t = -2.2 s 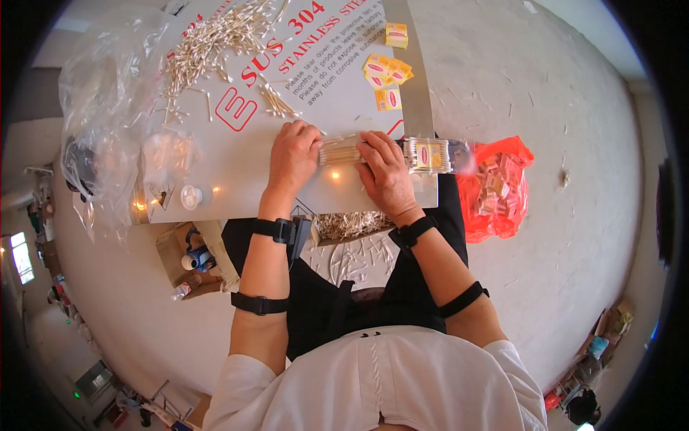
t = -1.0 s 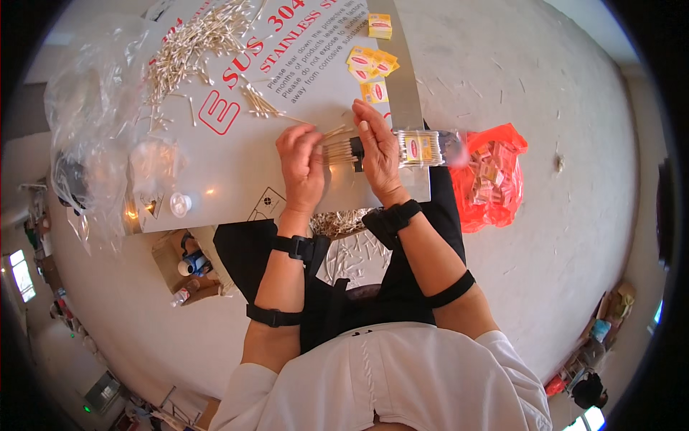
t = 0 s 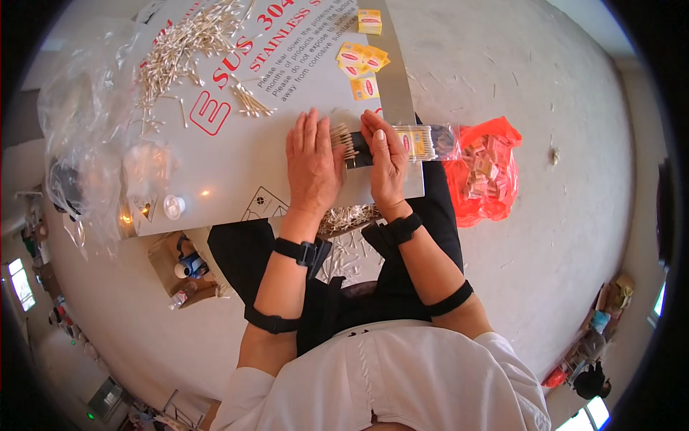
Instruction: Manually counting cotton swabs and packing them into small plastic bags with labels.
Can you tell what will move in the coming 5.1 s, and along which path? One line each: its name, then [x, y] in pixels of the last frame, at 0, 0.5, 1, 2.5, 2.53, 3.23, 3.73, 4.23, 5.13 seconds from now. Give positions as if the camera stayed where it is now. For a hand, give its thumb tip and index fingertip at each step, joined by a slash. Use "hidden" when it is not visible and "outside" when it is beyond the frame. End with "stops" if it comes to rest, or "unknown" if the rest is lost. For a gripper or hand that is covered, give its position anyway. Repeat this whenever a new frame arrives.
left hand: [339, 146]/[329, 123] [361, 173]/[337, 127] [349, 168]/[336, 120] [305, 138]/[296, 111] [305, 137]/[297, 110] [296, 134]/[300, 113] [320, 163]/[308, 124] unknown
right hand: [377, 130]/[368, 113] [380, 143]/[371, 123] [377, 136]/[368, 119] [370, 137]/[364, 117] [368, 134]/[362, 115] [369, 127]/[358, 109] [356, 173]/[350, 134] [355, 161]/[354, 127] [372, 164]/[367, 158]

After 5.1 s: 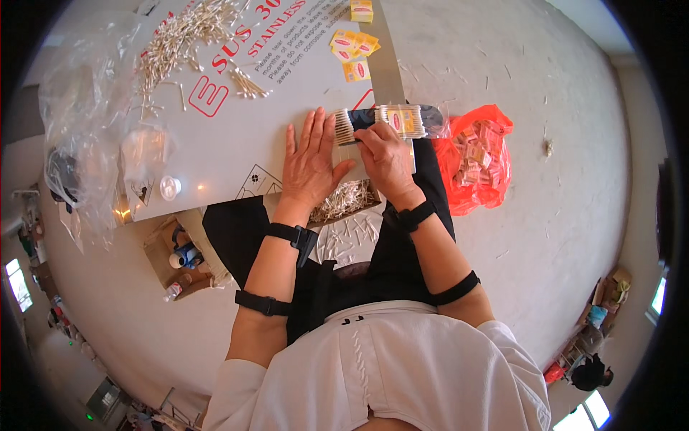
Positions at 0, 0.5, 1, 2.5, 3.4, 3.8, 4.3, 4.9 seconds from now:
bunch of wooden cotton swabs: [339, 126] [341, 124] [341, 126] [340, 129] [342, 127] [344, 128] [348, 127] [354, 128]
right hand: [364, 144]/[360, 138] [360, 146]/[358, 138] [358, 144]/[357, 140] [355, 142]/[347, 109] [360, 109]/[353, 92] [373, 105]/[362, 89] [364, 115]/[372, 88] [369, 141]/[363, 110]

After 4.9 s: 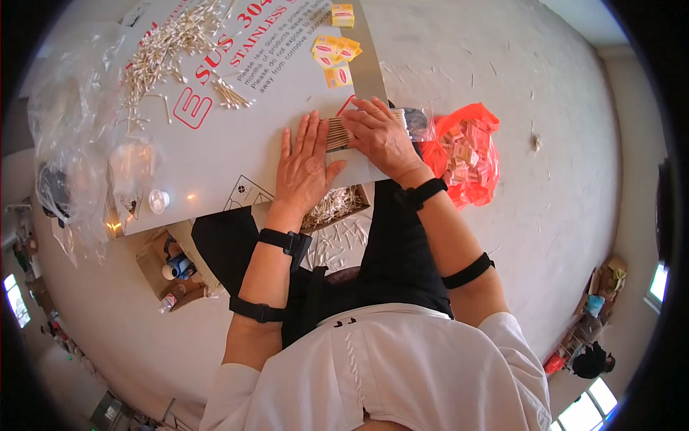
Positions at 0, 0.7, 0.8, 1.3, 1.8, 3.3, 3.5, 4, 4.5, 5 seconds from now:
bunch of wooden cotton swabs: [336, 134] [352, 130] [357, 130] [355, 127] [362, 130] hidden hidden hidden hidden hidden
small clear swab bag with yellow label: [402, 123] [390, 125] [388, 126] [381, 127] [394, 123] [424, 119] [434, 116] [418, 119] stops
left hand: [343, 162]/[324, 120] [360, 160]/[345, 117] [363, 158]/[349, 117] [342, 115]/[328, 91] [354, 114]/[343, 93] [377, 121]/[359, 93] [402, 127]/[378, 89] [398, 163]/[367, 120] [398, 154]/[369, 114] [395, 169]/[372, 131]

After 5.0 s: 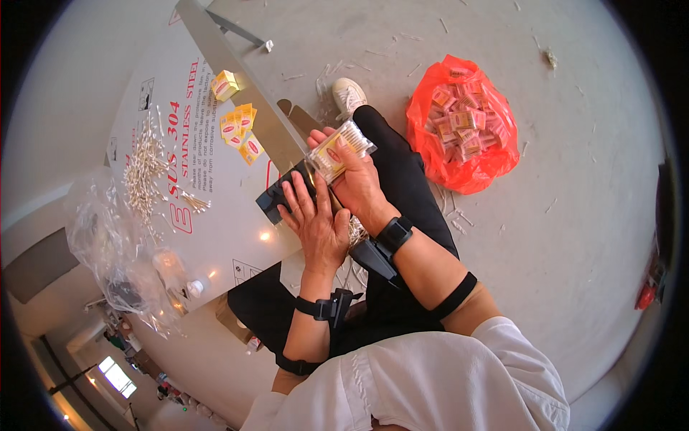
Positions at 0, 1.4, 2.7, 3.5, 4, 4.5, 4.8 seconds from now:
small clear swab bag with yellow label: [339, 151] [332, 156] [326, 162] [322, 164] [324, 160] stops
left hand: [351, 205]/[318, 173] [303, 182]/[282, 155] [308, 177]/[289, 147] [327, 203]/[294, 175] [336, 195]/[296, 165] [334, 203]/[307, 174] [295, 184]/[283, 161]
right hand: [338, 139]/[327, 129] [345, 127]/[332, 119] [317, 157]/[320, 138] [322, 151]/[316, 142] [315, 157]/[311, 145] [311, 165]/[312, 160] [315, 174]/[318, 162]

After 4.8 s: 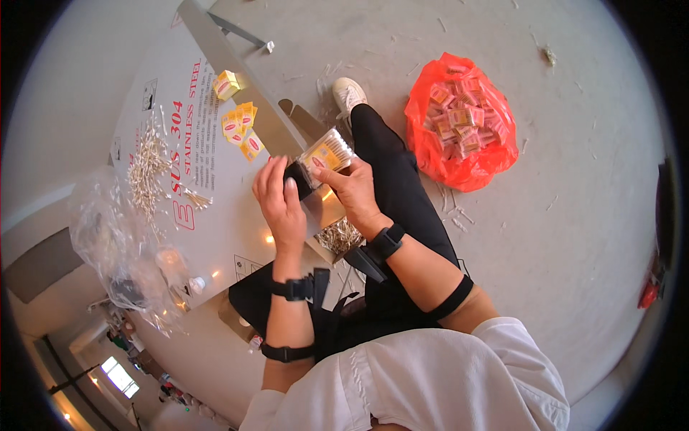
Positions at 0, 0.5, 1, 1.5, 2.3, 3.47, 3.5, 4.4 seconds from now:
small clear swab bag with yellow label: [326, 156] [325, 157] [324, 158] [332, 151] [311, 207] [282, 211] [281, 213] [266, 223]
left hand: [294, 180]/[282, 158] [304, 156]/[304, 151] [335, 188]/[299, 153] [349, 187]/[304, 158] [294, 222]/[288, 219] [275, 214]/[273, 209] [275, 215]/[272, 209] [261, 227]/[260, 229]
right hand: [313, 170]/[316, 158] [312, 175]/[314, 172] [329, 146]/[321, 151] [333, 135]/[331, 140] [312, 175]/[312, 192] [285, 209]/[282, 203] [285, 209]/[282, 202] [272, 218]/[276, 215]

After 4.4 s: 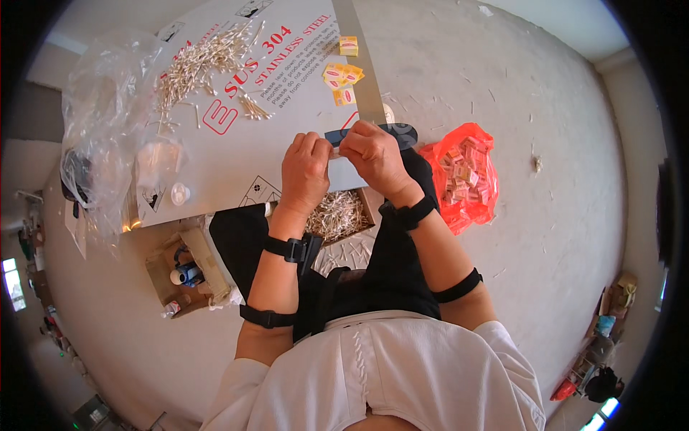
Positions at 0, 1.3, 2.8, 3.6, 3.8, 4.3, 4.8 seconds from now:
small clear swab bag with yellow label: [335, 153] [321, 111] [325, 186] [322, 175] stops
left hand: [323, 156]/[326, 154] [313, 130]/[314, 129] [308, 177]/[309, 171] [308, 166]/[313, 160] [309, 168]/[315, 161] [308, 169]/[309, 162] [308, 169]/[306, 165]
right hand: [344, 150]/[350, 150] [338, 131]/[337, 129] [341, 174]/[347, 171] [328, 166]/[328, 162] stops

